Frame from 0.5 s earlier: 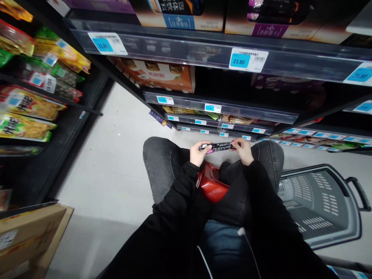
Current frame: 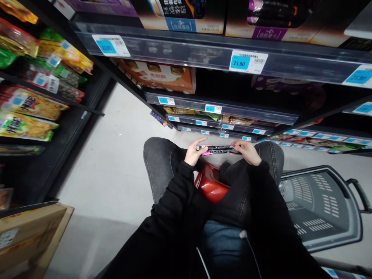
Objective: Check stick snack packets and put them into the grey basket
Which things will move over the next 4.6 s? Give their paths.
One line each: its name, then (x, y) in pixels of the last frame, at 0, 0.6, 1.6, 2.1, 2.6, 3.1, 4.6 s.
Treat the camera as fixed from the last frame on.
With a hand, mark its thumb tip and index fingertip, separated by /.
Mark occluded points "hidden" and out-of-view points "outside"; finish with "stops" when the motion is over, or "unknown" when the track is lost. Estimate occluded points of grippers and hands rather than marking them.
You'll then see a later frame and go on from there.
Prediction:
black and purple stick packet: (219, 150) (218, 145) (218, 143) (219, 154) (220, 158) (223, 160) (228, 152)
left hand: (208, 147)/(207, 139) (203, 145)/(203, 139) (208, 145)/(203, 140) (220, 159)/(218, 157) (224, 158)/(221, 160) (228, 160)/(224, 164) (229, 177)/(230, 163)
right hand: (233, 147)/(235, 149) (244, 140)/(240, 140) (233, 140)/(233, 138) (224, 149)/(228, 141) (224, 147)/(227, 143) (230, 142)/(231, 146) (227, 144)/(229, 144)

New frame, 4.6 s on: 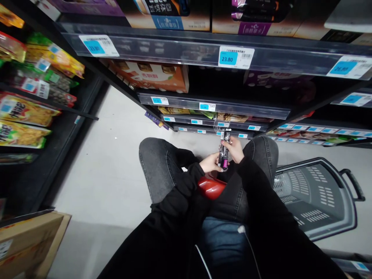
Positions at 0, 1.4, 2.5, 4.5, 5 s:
black and purple stick packet: (224, 149) (224, 140) (215, 141) hidden hidden
left hand: (225, 173)/(226, 159) (211, 144)/(211, 144) (202, 143)/(199, 141) unknown
right hand: (222, 141)/(224, 141) (243, 131)/(243, 133) (231, 137)/(232, 134) unknown

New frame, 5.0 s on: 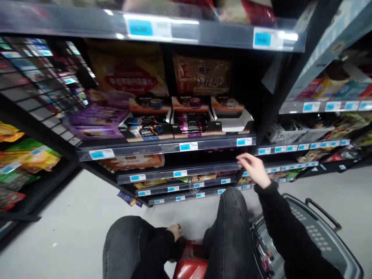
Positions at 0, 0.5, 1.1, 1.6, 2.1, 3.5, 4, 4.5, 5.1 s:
black and purple stick packet: hidden hidden (191, 153) (197, 205) (195, 207) (200, 209) (203, 221) (201, 218) (206, 221)
left hand: (180, 234)/(180, 229) (178, 237)/(180, 232) (177, 210)/(185, 201) (189, 215)/(190, 206) (185, 211)/(187, 207) (185, 219)/(192, 207) (197, 250)/(205, 238) (206, 226)/(208, 222) (212, 233)/(213, 226)
right hand: (240, 161)/(237, 160) (183, 132)/(180, 129) (197, 142)/(200, 140) (208, 198)/(210, 188) (207, 199)/(208, 199) (212, 193)/(212, 189) (206, 198)/(206, 200) (198, 211)/(200, 208) (203, 197)/(204, 202)

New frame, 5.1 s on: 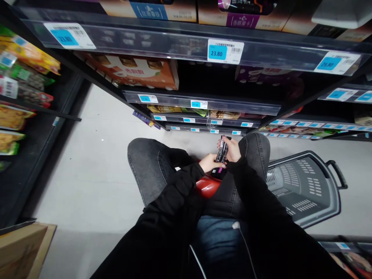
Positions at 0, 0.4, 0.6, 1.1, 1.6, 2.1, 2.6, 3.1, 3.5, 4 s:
black and purple stick packet: (221, 157) (222, 157) (222, 157) (218, 158) (204, 142) (205, 138) (212, 150) (214, 150) (215, 148) (222, 150)
left hand: (226, 167)/(226, 161) (226, 168)/(227, 163) (225, 172)/(229, 165) (222, 156)/(220, 156) (203, 140)/(203, 138) (191, 138)/(188, 133) (212, 161)/(209, 159) (214, 161)/(211, 158) (217, 158)/(215, 155) (222, 166)/(221, 159)
right hand: (222, 135)/(221, 140) (225, 133)/(224, 139) (224, 134)/(223, 140) (217, 138)/(216, 141) (206, 153)/(207, 151) (217, 144)/(219, 140) (224, 136)/(222, 140) (224, 135)/(225, 136) (217, 142)/(221, 132) (232, 133)/(229, 137)

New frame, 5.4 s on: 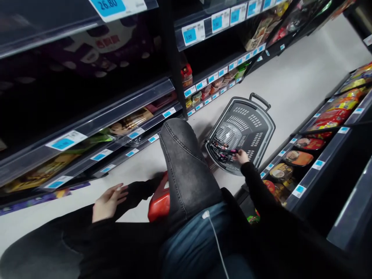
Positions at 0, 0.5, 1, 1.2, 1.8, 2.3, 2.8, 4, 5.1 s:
black and purple stick packet: hidden hidden hidden hidden hidden (92, 192) (111, 184) (110, 186) (125, 199)
left hand: (124, 186)/(125, 186) (130, 198)/(138, 194) (132, 199)/(137, 198) (126, 195)/(133, 195) (106, 197)/(117, 186) (78, 219)/(83, 200) (92, 201)/(101, 193) (92, 199)/(93, 188) (127, 199)/(133, 194)

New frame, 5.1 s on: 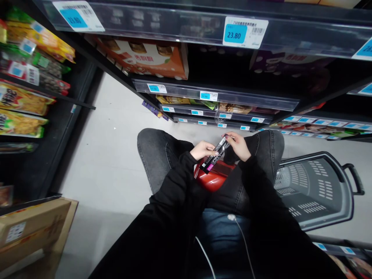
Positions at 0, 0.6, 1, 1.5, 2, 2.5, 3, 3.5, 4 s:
black and purple stick packet: (216, 153) (221, 158) (223, 157) (211, 140) (209, 139) (212, 133) (222, 139) (220, 141) (224, 139)
left hand: (219, 155)/(218, 154) (224, 160)/(224, 157) (228, 159)/(227, 157) (212, 136)/(213, 135) (204, 131)/(205, 134) (195, 129)/(194, 131) (209, 150)/(210, 145) (222, 159)/(221, 154) (230, 156)/(226, 149)
right hand: (225, 136)/(223, 136) (218, 142)/(219, 141) (222, 135)/(223, 142) (214, 146)/(213, 143) (214, 148)/(215, 147) (224, 138)/(225, 136) (243, 128)/(238, 133) (224, 139)/(231, 131) (227, 135)/(226, 137)

